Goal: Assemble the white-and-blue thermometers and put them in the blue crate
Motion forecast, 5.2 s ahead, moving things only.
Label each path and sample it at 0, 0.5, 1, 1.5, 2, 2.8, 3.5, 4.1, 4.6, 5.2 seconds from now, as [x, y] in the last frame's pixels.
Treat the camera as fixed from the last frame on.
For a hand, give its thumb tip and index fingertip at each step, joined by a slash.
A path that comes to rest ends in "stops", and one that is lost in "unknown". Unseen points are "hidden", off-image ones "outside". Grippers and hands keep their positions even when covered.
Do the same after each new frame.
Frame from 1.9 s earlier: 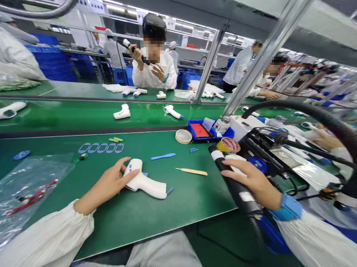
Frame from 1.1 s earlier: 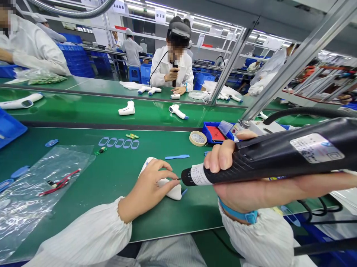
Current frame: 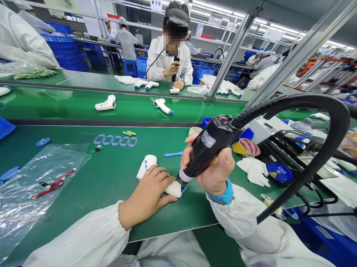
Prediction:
white-and-blue thermometer: [156, 177] [156, 176] [154, 174] [105, 187] [102, 177] [97, 178] [111, 167] [91, 169] [91, 147] [95, 157]
black electric screwdriver: [208, 148] [203, 150] [216, 154] [225, 157] [232, 160] stops
pair of green-yellow batteries: [129, 133] [129, 133] [129, 133] [129, 133] [121, 135] [99, 139] [113, 138] hidden hidden hidden
blue battery cover: [184, 190] [184, 189] [184, 182] [89, 157] hidden hidden [96, 125] [84, 146] [101, 162] [114, 177]
left hand: [177, 197]/[177, 180] [177, 198]/[177, 180] [175, 193]/[177, 175] [107, 155]/[110, 157] [77, 132]/[96, 146] [80, 130]/[104, 144] [93, 118]/[117, 137] [51, 117]/[110, 143] unknown
right hand: [227, 148]/[190, 142] [219, 152]/[182, 149] unknown

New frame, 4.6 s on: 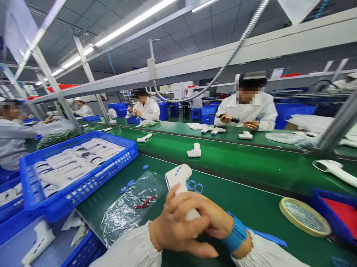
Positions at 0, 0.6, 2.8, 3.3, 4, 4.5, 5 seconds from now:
white-and-blue thermometer: [182, 189] [177, 194] hidden outside [190, 200] [177, 191] [183, 190]
blue battery cover: [188, 206] [191, 225] hidden hidden hidden [189, 216] [201, 203]
right hand: [176, 195]/[172, 203] [175, 209]/[177, 200] unknown

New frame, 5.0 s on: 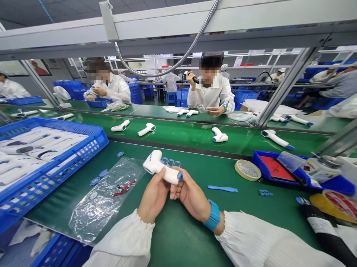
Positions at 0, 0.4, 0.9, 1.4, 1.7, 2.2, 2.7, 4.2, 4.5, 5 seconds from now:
white-and-blue thermometer: [162, 169] [165, 163] [168, 169] [169, 169] [161, 170] [157, 173] [156, 174] [169, 173] [161, 170] [167, 174]
blue battery cover: [180, 177] [177, 189] [178, 191] [177, 191] [180, 185] [175, 177] [176, 181] [189, 185] hidden hidden
left hand: [167, 165]/[170, 170] [175, 169]/[171, 163] [168, 164]/[174, 166] [179, 179]/[176, 169] [168, 170]/[168, 167] [159, 168]/[164, 166] [160, 170]/[165, 168] [160, 165]/[175, 164] [158, 161]/[164, 160] [164, 167]/[170, 167]
right hand: [183, 169]/[170, 170] [177, 172]/[172, 179] [176, 173]/[171, 181] [175, 173]/[169, 180] [175, 175]/[171, 175] [180, 170]/[172, 165] [177, 181]/[171, 170] [184, 175]/[172, 170] [172, 183]/[167, 176] [174, 183]/[170, 182]

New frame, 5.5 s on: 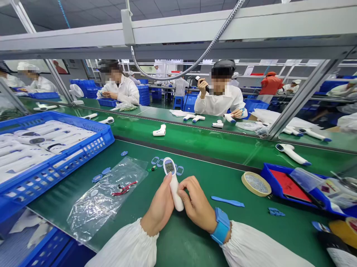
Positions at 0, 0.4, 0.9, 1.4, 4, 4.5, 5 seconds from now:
white-and-blue thermometer: [174, 183] [171, 181] [170, 181] [170, 180] [151, 199] [156, 193] [128, 202]
pair of green-yellow batteries: hidden hidden hidden hidden hidden [185, 207] [179, 192]
left hand: [171, 172]/[178, 173] [166, 169]/[177, 174] [165, 168]/[178, 172] [163, 167]/[176, 171] [147, 203]/[154, 189] [160, 202]/[160, 187] [121, 186]/[121, 185]
right hand: [181, 189]/[180, 194] [178, 190]/[177, 187] [182, 180]/[182, 185] [180, 181]/[182, 185] unknown

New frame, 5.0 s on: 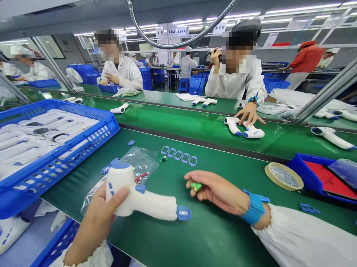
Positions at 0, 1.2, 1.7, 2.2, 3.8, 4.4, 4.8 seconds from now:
white-and-blue thermometer: [141, 199] [181, 219] [208, 206] [201, 200] stops
pair of green-yellow batteries: [196, 186] [144, 146] stops
blue battery cover: [184, 214] [218, 255] [241, 245] [235, 236] [239, 238] [238, 237] [234, 235]
left hand: [132, 184]/[132, 179] [172, 191]/[174, 193] [206, 185]/[197, 182] [201, 188]/[189, 169] [227, 241]/[224, 216] [224, 238]/[221, 213] [226, 245]/[226, 214]

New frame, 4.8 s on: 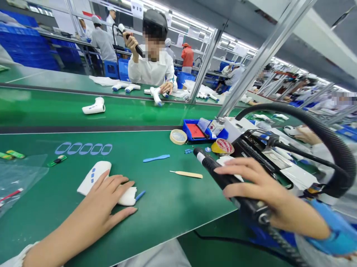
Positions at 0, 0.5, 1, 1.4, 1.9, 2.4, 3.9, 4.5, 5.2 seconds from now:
white-and-blue thermometer: [107, 185] [103, 183] [95, 187] [97, 187] [100, 181] [99, 180] hidden hidden [50, 222]
black electric screwdriver: [234, 187] [225, 182] [206, 162] [206, 162] [206, 162] hidden hidden hidden hidden
blue plastic pry tool: [156, 158] [156, 158] [147, 172] [146, 179] [139, 175] hidden hidden hidden [135, 165]
blue battery cover: [140, 196] [140, 184] [139, 188] [139, 187] hidden hidden hidden hidden [130, 186]
left hand: [133, 208]/[135, 184] [138, 196]/[136, 180] [133, 194]/[132, 177] [134, 195]/[133, 177] [138, 188]/[135, 177] [138, 186]/[132, 177] unknown
right hand: [237, 195]/[224, 196] [224, 177]/[210, 176] [151, 171]/[152, 171] [146, 180]/[143, 182] [139, 179]/[139, 181] [142, 181]/[140, 177] unknown

